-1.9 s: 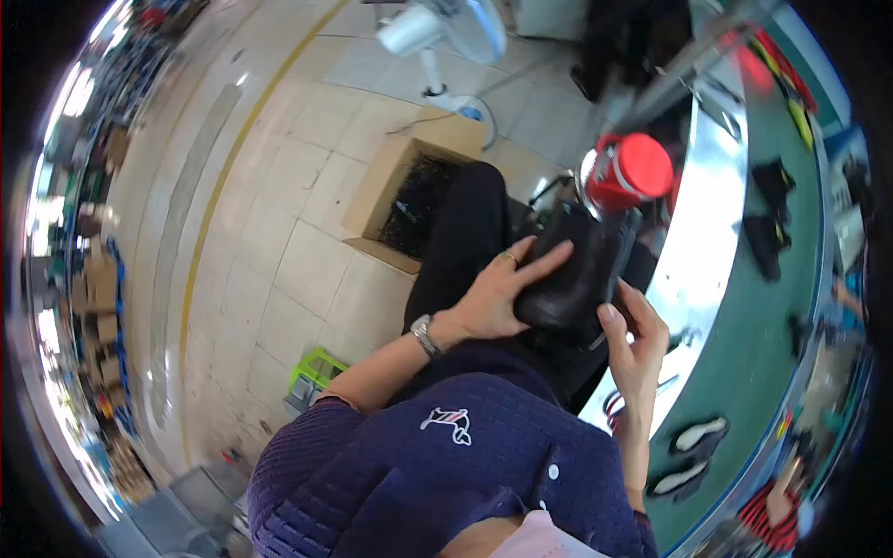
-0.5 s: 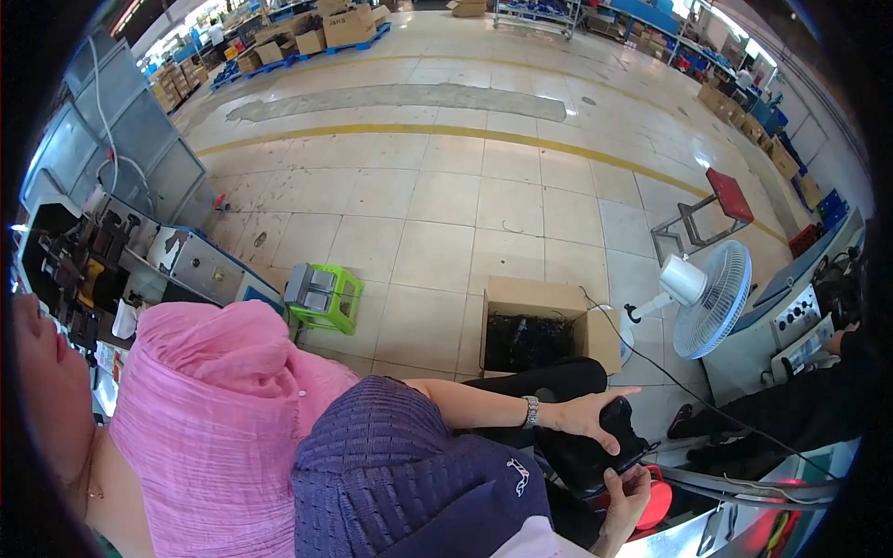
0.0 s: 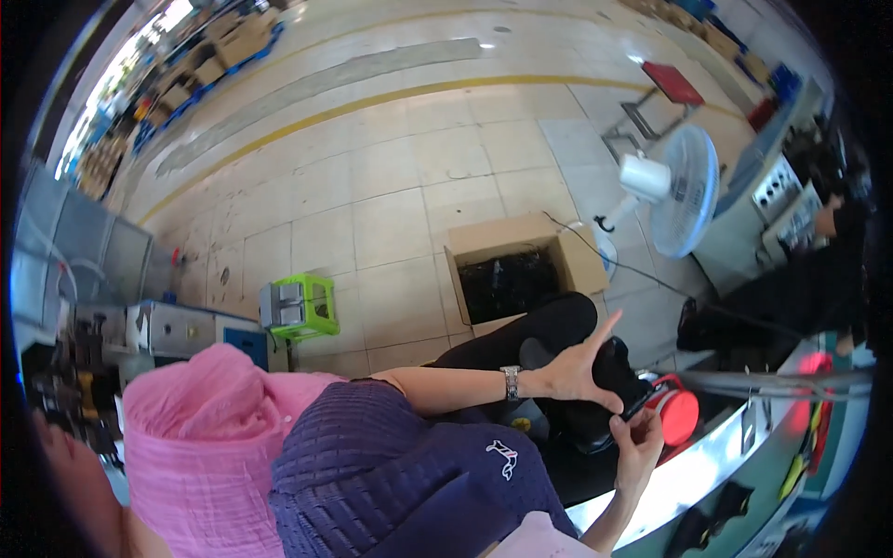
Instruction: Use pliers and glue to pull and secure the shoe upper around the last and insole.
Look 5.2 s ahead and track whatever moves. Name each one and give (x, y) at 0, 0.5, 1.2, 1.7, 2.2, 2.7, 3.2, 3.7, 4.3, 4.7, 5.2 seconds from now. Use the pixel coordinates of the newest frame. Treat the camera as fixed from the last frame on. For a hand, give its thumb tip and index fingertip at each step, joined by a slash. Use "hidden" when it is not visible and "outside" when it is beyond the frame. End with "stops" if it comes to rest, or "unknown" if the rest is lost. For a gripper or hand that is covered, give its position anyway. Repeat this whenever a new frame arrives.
black ankle boot on a last: (597, 398) (605, 396) (593, 341) (602, 352) (592, 366) (606, 369) (615, 373) (630, 381) (596, 423) stops
green-handled lasting pliers: hidden hidden (622, 519) (622, 519) (622, 519) (622, 519) (622, 519) (622, 519) (571, 537) (588, 536) (621, 440)
left hand: (614, 414)/(616, 310) (609, 408)/(624, 343) (588, 298)/(607, 293) (531, 381)/(583, 340) (532, 383)/(575, 358) (551, 395)/(588, 361) (552, 406)/(587, 367) (563, 411)/(623, 342) (613, 404)/(596, 414) (597, 405)/(599, 387) (566, 355)/(575, 348)
right hand: (617, 419)/(632, 420) (610, 421)/(629, 424) (587, 372)/(613, 332) (590, 369)/(616, 328) (575, 384)/(588, 360) (672, 366)/(662, 324) (622, 382)/(647, 344) (646, 397)/(666, 374) (570, 525)/(583, 547) (590, 534)/(596, 526) (618, 450)/(624, 432)

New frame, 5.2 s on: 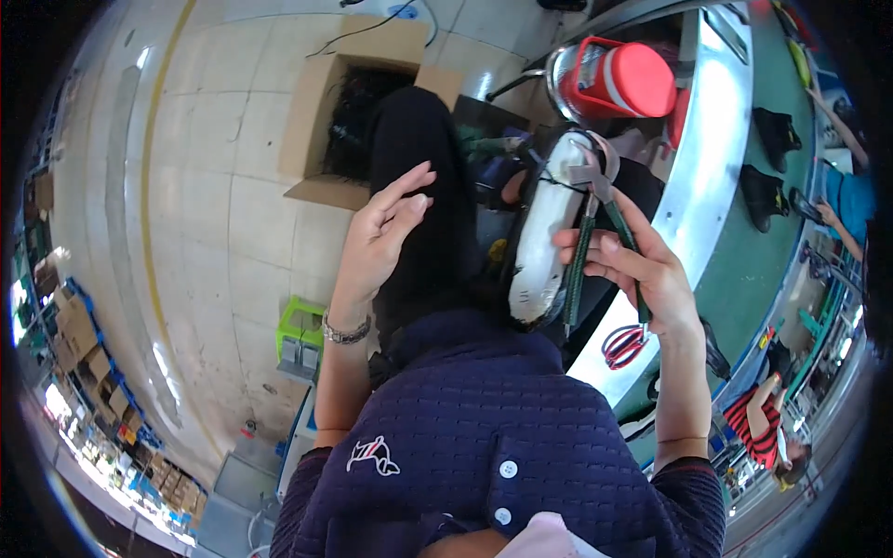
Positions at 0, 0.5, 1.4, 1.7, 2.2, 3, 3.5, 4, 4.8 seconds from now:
green-handled lasting pliers: (600, 216) (610, 208) (681, 150) (638, 143) (600, 146) (609, 150) (680, 221) (676, 231) (676, 231)
red-handled scissors: (628, 342) (628, 342) (628, 342) (628, 342) (628, 342) (628, 342) (628, 342) (632, 338) (653, 344)
black zip tie: (561, 184) (563, 194) (558, 188) (548, 186) (559, 180) (578, 190) (578, 190) (578, 190) hidden
left hand: (424, 198)/(430, 165) (563, 150)/(575, 130) (564, 145)/(575, 123) (554, 149)/(569, 121) (553, 162)/(566, 117) (581, 85)/outside unknown
right hand: (608, 237)/(597, 186) (602, 236)/(597, 187) (641, 207)/(672, 137) (614, 203)/(648, 130) (601, 197)/(610, 127) (609, 200)/(617, 133) (661, 224)/(687, 216) (634, 332)/(647, 336) (651, 303)/(630, 311)

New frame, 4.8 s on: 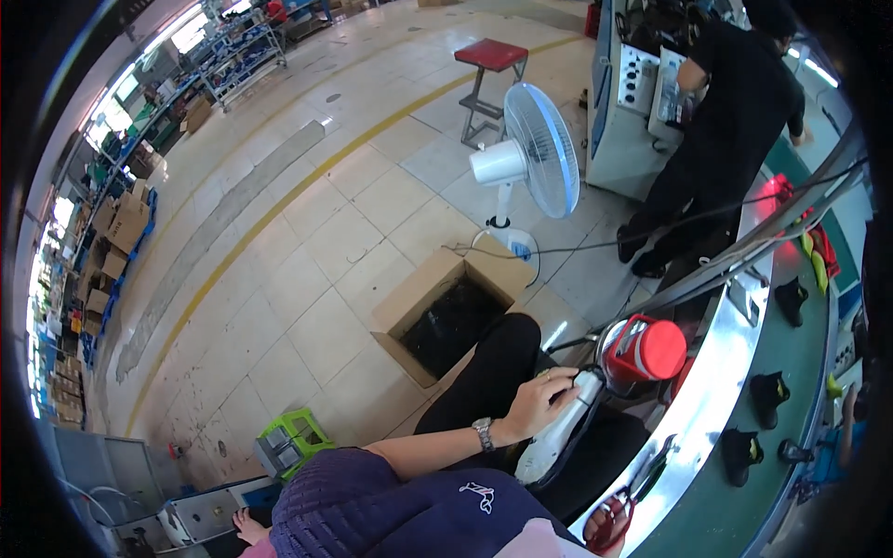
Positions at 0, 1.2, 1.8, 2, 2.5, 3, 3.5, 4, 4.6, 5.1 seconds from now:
black ankle boot on a last: (561, 430) (561, 413) (550, 417) (550, 417) (550, 417) (637, 432) (653, 468) (656, 518) (656, 523) (600, 515)
red-handled scissors: (614, 513) (581, 466) (605, 538) (608, 549) (599, 546) stops
black zip tie: hidden (591, 388) (588, 312) (585, 276) hidden hidden hidden hidden hidden hidden
left hand: (575, 392)/(570, 386) (569, 382)/(575, 371) (552, 332)/(545, 327) (530, 259)/(533, 249) (536, 363)/(528, 340) (585, 478)/(636, 398) (589, 479)/(657, 429) (631, 510)/(681, 456) (614, 505)/(647, 477) (582, 506)/(604, 481)
right hand: (620, 502)/(600, 509) (570, 469)/(552, 493) (583, 535)/(601, 542) (595, 519)/(617, 522) (594, 487)/(605, 479) (594, 487)/(654, 461) (606, 496)/(662, 495) (610, 530)/(648, 528) (637, 538)/(672, 546) (612, 535)/(635, 533)

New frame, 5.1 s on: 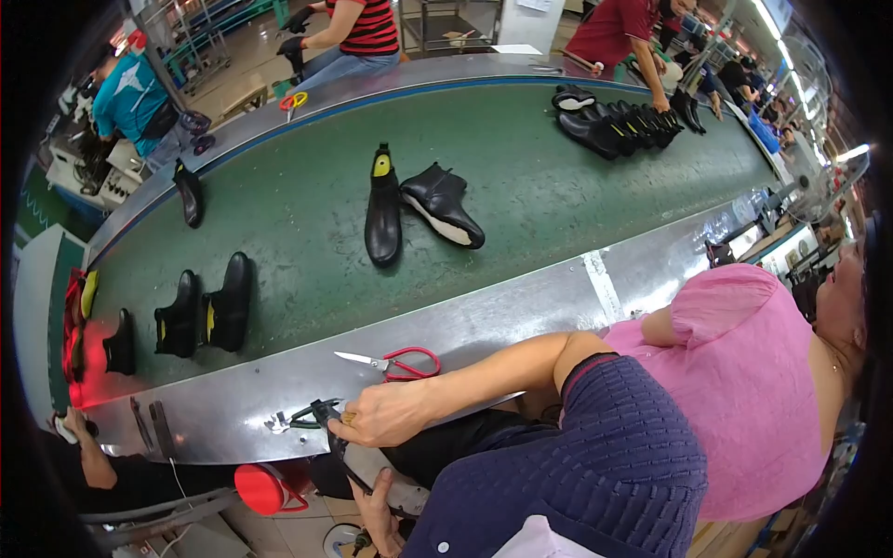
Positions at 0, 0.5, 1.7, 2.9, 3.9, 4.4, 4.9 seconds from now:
black ankle boot on a last: (374, 472) (374, 479) (297, 477) (289, 470) (368, 404) (383, 379) (374, 371)
left hand: (388, 473)/(356, 453) (385, 472)/(350, 456) (278, 485)/(285, 459) (299, 478)/(279, 464) (356, 418)/(322, 395) (393, 394)/(339, 371) (390, 375)/(352, 361)
right hand: (369, 436)/(343, 417) (357, 444)/(352, 435) (324, 479)/(300, 440) (343, 443)/(317, 431) (386, 402)/(379, 377) (406, 381)/(401, 354) (397, 369)/(402, 342)

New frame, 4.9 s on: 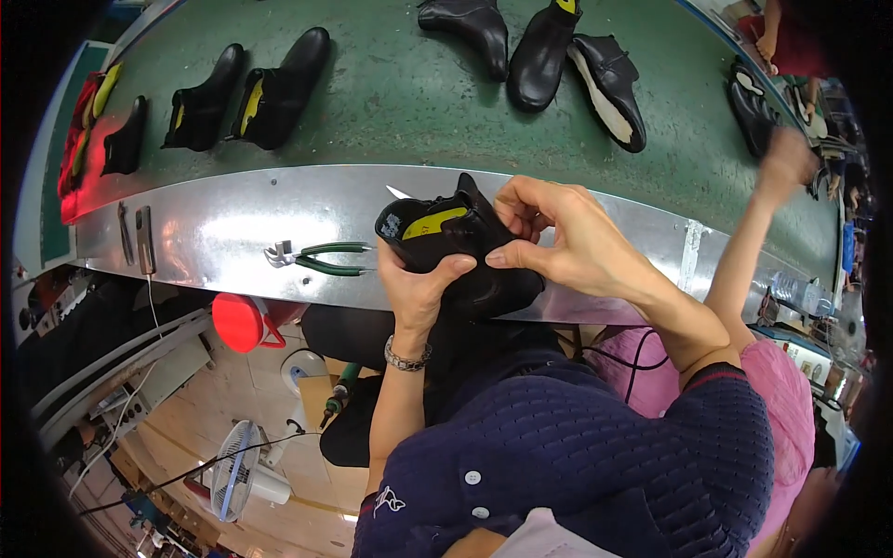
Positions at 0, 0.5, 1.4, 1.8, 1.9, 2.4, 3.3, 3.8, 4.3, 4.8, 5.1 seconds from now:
black ankle boot on a last: (460, 251) (451, 243) (355, 307) (346, 461) (368, 461) (383, 392) (388, 385) (366, 411) (358, 438) stops
green-handled lasting pliers: (315, 257) (315, 257) (315, 257) (315, 257) (305, 252) (329, 304) (325, 428) (318, 423) (321, 421) (312, 425) (358, 455)
left hand: (472, 259)/(421, 214) (453, 241)/(413, 200) (303, 314)/(342, 255) (321, 449)/(325, 425) (339, 454)/(342, 431) (360, 403)/(363, 376) (363, 395)/(358, 374) (339, 431)/(335, 408) (315, 442)/(303, 438) (358, 444)/(357, 431) (372, 448)/(368, 438)
right hand: (496, 264)/(517, 229) (479, 248)/(501, 214) (383, 351)/(335, 291) (341, 266)/(325, 237) (328, 263)/(307, 232) (333, 318)/(320, 283) (343, 430)/(313, 410) (332, 422)/(305, 410) (331, 420)/(301, 408) (327, 424)/(298, 411) (376, 445)/(343, 444)

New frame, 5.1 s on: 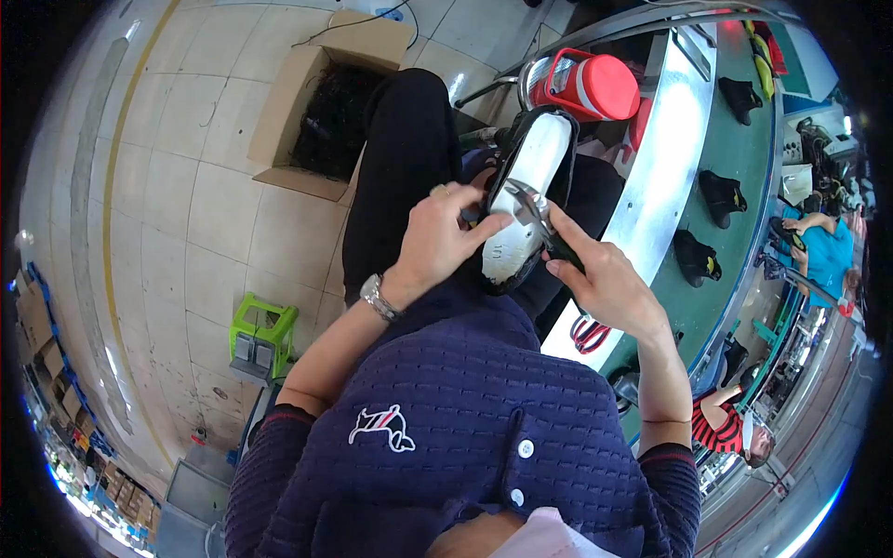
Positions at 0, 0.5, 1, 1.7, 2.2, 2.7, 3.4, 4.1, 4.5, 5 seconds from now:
black ankle boot on a last: (527, 199) (524, 198) (528, 199) (516, 197) (521, 196) (522, 194) (515, 194) (523, 191) (565, 197) (599, 179)
green-handled lasting pliers: (544, 226) (512, 227) (534, 231) (538, 151) (527, 174) (515, 241) (499, 197) (486, 245) (580, 253) (635, 212)
left hand: (502, 216)/(485, 194) (484, 221)/(484, 198) (516, 165)/(513, 137) (522, 181)/(513, 141) (514, 194)/(508, 147) (495, 194)/(496, 164) (502, 259)/(509, 231) (498, 271)/(502, 245) (550, 269)/(553, 242) (599, 191)/(615, 143)
right hand: (558, 265)/(549, 201) (553, 267)/(523, 210) (548, 266)/(530, 210) (569, 184)/(548, 129) (555, 210)/(533, 154) (581, 259)/(522, 228) (541, 238)/(516, 177) (534, 269)/(486, 223) (567, 285)/(589, 233) (620, 232)/(628, 195)

